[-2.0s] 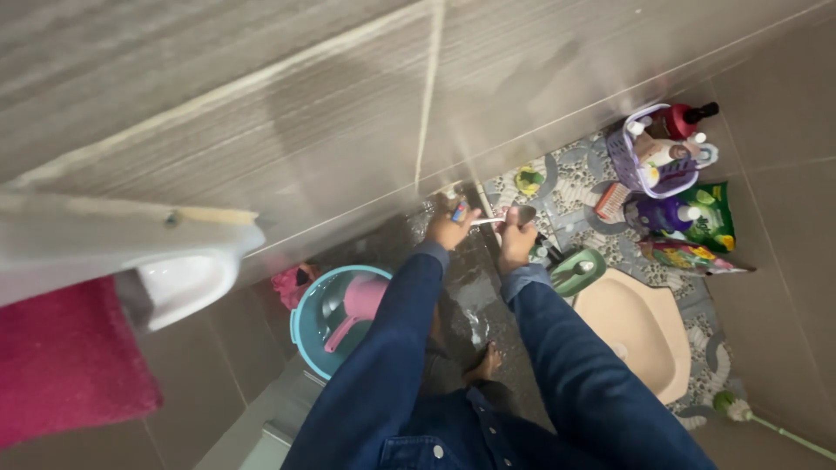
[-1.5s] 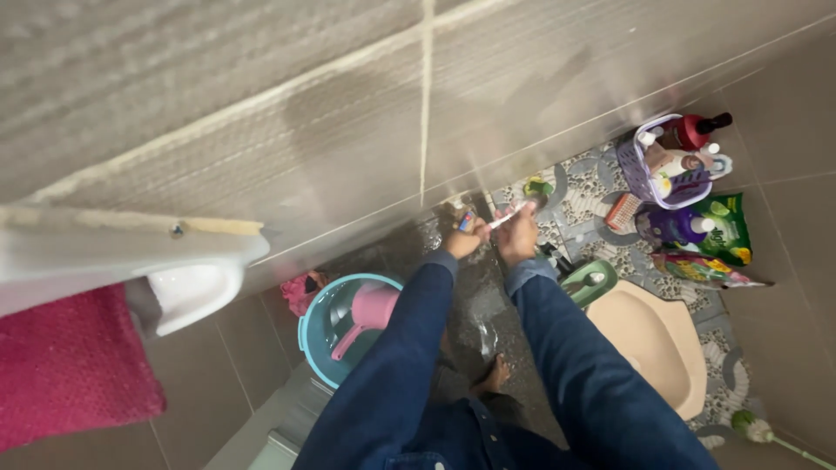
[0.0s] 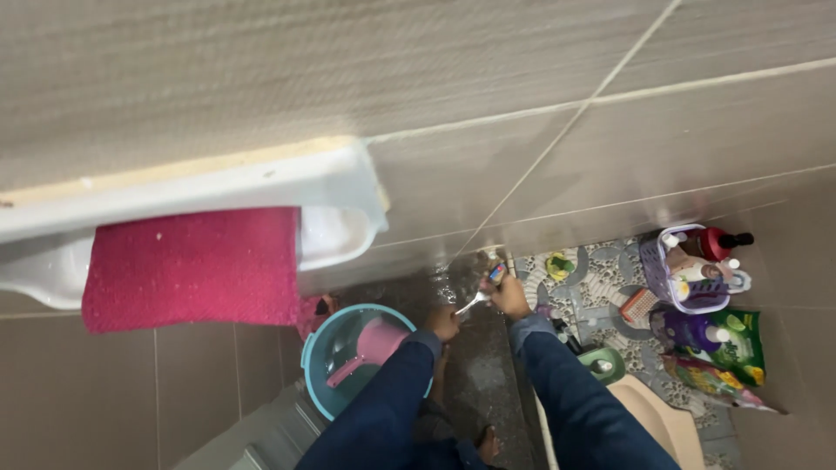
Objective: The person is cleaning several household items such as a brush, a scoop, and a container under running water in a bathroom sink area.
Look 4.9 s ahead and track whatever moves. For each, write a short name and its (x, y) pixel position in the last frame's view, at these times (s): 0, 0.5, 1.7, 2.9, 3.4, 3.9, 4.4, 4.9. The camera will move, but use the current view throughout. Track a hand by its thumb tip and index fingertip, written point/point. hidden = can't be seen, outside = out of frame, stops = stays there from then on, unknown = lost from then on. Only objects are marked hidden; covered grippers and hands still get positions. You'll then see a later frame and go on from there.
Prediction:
metal spoon: (470, 304) (492, 274) hidden (547, 368) (556, 399) outside outside outside
tap with blue handle: (496, 274) (496, 274) (482, 264) (464, 268) stops
left hand: (463, 313)/(464, 318) (491, 276)/(495, 269) (472, 299)/(486, 294) (516, 260)/(569, 284) (529, 294)/(563, 320) outside outside outside
right hand: (481, 282)/(482, 277) (502, 281)/(500, 272) (479, 271)/(491, 254) (554, 398)/(553, 391) (557, 424)/(552, 418) outside outside outside

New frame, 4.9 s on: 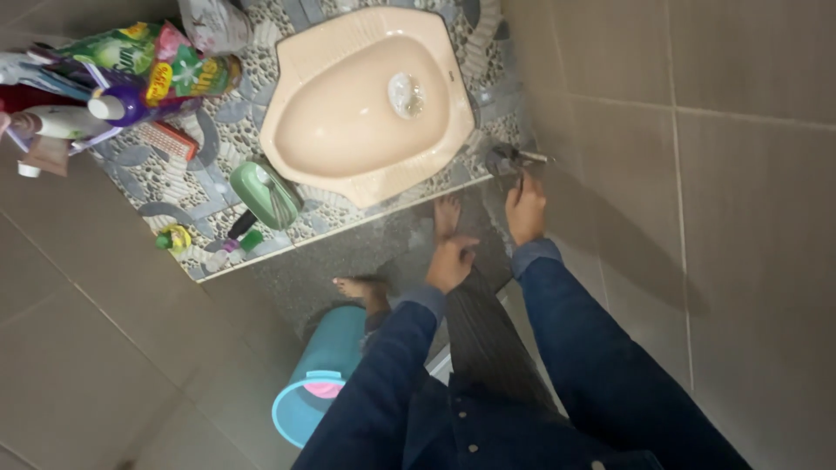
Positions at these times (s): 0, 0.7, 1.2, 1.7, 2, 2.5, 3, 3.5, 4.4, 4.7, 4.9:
metal spoon: hidden hidden hidden (299, 180) (299, 180) (291, 184) (279, 281) (226, 444) (222, 425) (218, 410) (219, 407)
left hand: (472, 254)/(477, 240) (459, 249)/(464, 241) (405, 237)/(406, 232) (362, 241)/(363, 235) (347, 235)/(346, 229) (336, 233)/(338, 228) (268, 314)/(284, 293) (203, 460)/(202, 443) (195, 425)/(173, 424) (185, 409)/(175, 405) (185, 406)/(176, 403)
right hand: (516, 186)/(523, 166) (514, 191)/(521, 189) (441, 204)/(441, 198) (347, 218)/(349, 214) (309, 197)/(320, 194) (311, 197)/(322, 193) (316, 277)/(317, 281) (255, 411)/(264, 419) outside outside/(143, 457) outside/(141, 459)

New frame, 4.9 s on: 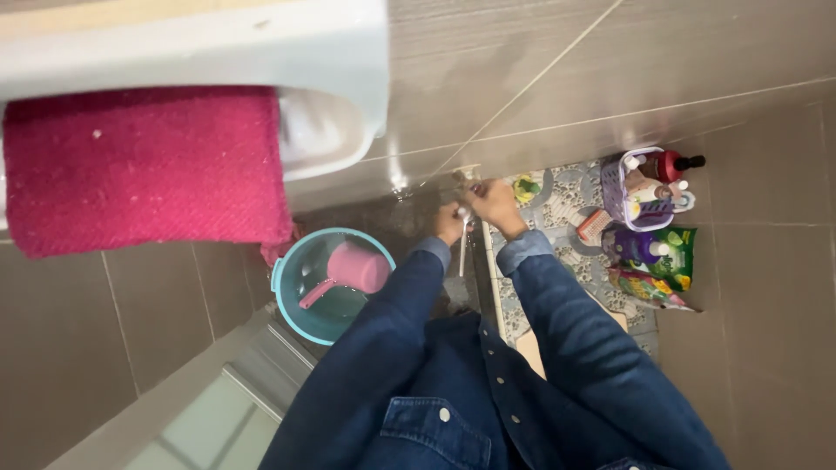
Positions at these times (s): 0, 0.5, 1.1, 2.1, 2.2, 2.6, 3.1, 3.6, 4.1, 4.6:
metal spoon: (462, 242) (472, 223) (458, 218) (468, 223) (465, 224) (429, 228) (427, 233) (484, 221) (479, 222) (457, 213)
left hand: (463, 212)/(470, 206) (476, 212)/(476, 205) (456, 219)/(456, 202) (471, 206)/(461, 184) (467, 214)/(462, 202) (423, 227)/(428, 224) (413, 238)/(416, 231) (463, 195)/(464, 196) (453, 204)/(458, 197) (420, 203)/(420, 199)
right hand: (464, 191)/(475, 194) (477, 213)/(474, 221) (460, 208)/(453, 212) (470, 218)/(464, 224) (472, 217)/(463, 220) (438, 217)/(433, 220) (441, 207)/(449, 218) (506, 227)/(509, 245) (503, 238)/(496, 241) (490, 220)/(490, 213)

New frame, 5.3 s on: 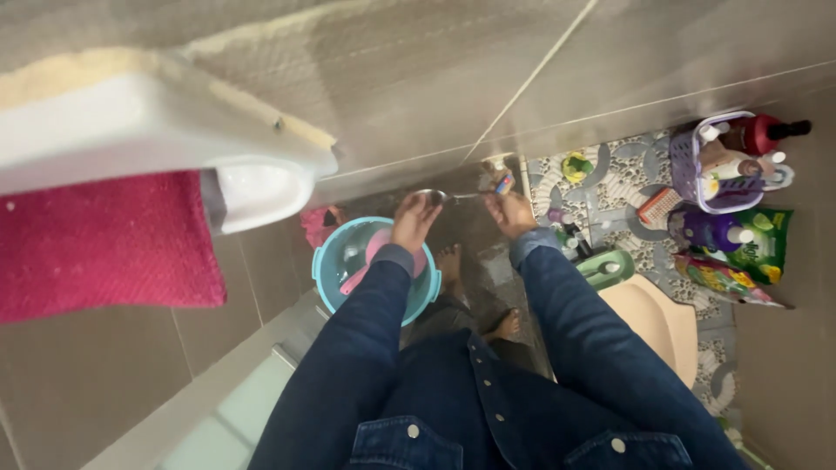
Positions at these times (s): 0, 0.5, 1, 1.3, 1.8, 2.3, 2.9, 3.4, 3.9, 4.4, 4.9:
metal spoon: (456, 196) (520, 200) (485, 201) (499, 201) (485, 199) (473, 195) (476, 196) (495, 203) (500, 215) (560, 275) (583, 331)
tap with blue handle: (503, 183) (503, 183) (503, 183) (503, 183) (503, 183) (503, 183) (503, 183) (491, 180) (471, 177) stops
left hand: (421, 194)/(423, 190) (502, 190)/(500, 175) (459, 190)/(460, 182) (492, 190)/(490, 175) (468, 181)/(473, 184) (460, 188)/(464, 185) (452, 186)/(453, 177) (489, 185)/(494, 169) (482, 210)/(476, 199) (552, 279)/(553, 283) (583, 332)/(580, 335)
right hand: (497, 190)/(493, 186) (558, 200)/(554, 200) (499, 210)/(507, 202) (507, 202)/(510, 201) (489, 204)/(484, 199) (483, 201)/(483, 195) (490, 217)/(490, 208) (500, 221)/(498, 216) (509, 238)/(500, 235) (561, 295)/(563, 284) (575, 362)/(562, 361)

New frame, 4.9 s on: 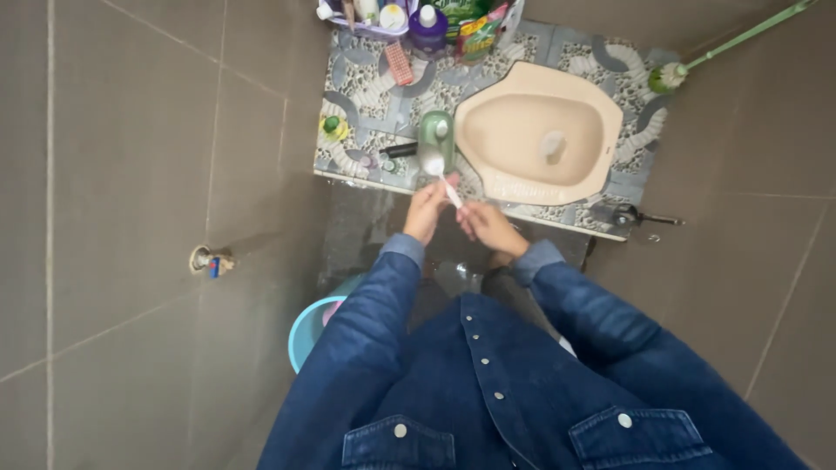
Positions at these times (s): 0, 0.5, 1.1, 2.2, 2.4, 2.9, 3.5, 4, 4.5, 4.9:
metal spoon: (445, 184) (573, 129) (671, 117) hidden hidden hidden hidden hidden hidden hidden
metal spoon: (440, 136) (440, 136) (440, 136) (440, 136) (440, 136) (440, 136) (498, 84) (495, 104) (454, 145) (394, 165)
left hand: (447, 184)/(456, 183) (578, 144)/(587, 147) (620, 134)/(617, 122) (622, 169)/(623, 166) (615, 167)/(615, 167) (527, 145)/(531, 143) (490, 158)/(494, 153) (490, 140)/(495, 140) (427, 138)/(429, 133) (355, 147)/(345, 143)
right hand: (464, 211)/(460, 220) (583, 162)/(574, 174) (669, 119)/(661, 124) (664, 142)/(664, 141) (649, 144)/(648, 145) (542, 137)/(538, 136) (493, 115)/(495, 123) (503, 127)/(504, 134) (481, 164)/(482, 168) (360, 131)/(364, 135)

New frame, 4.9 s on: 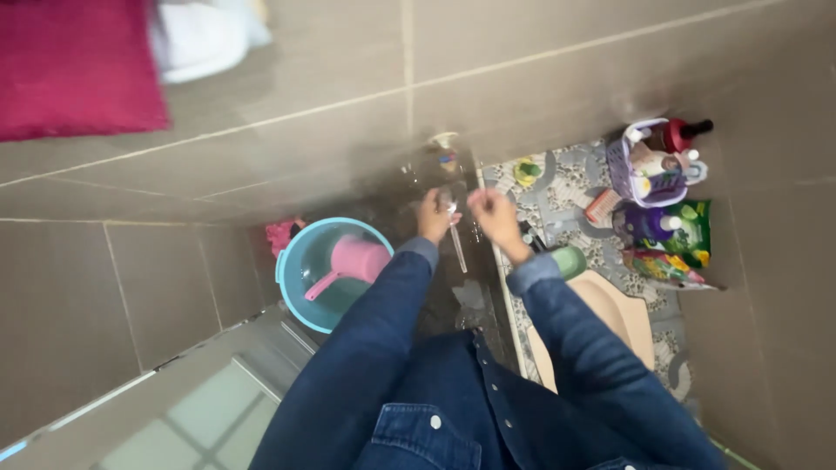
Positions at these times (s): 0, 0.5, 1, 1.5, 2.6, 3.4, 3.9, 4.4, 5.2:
metal spoon: (455, 235) (452, 222) (454, 222) (437, 195) (453, 187) (462, 194) (442, 190) (402, 193) (417, 191)
left hand: (448, 196)/(446, 187) (444, 188)/(445, 173) (443, 184)/(441, 175) (433, 190)/(432, 182) (441, 185)/(440, 181) (448, 171)/(445, 170) (413, 178)/(414, 178) (373, 186)/(375, 188) (384, 184)/(387, 182)
right hand: (473, 197)/(470, 201) (442, 150)/(451, 171) (431, 162)/(444, 168) (429, 186)/(435, 180) (462, 180)/(459, 179) (505, 183)/(503, 187) (470, 183)/(471, 175) (431, 186)/(430, 178) (451, 175)/(442, 168)

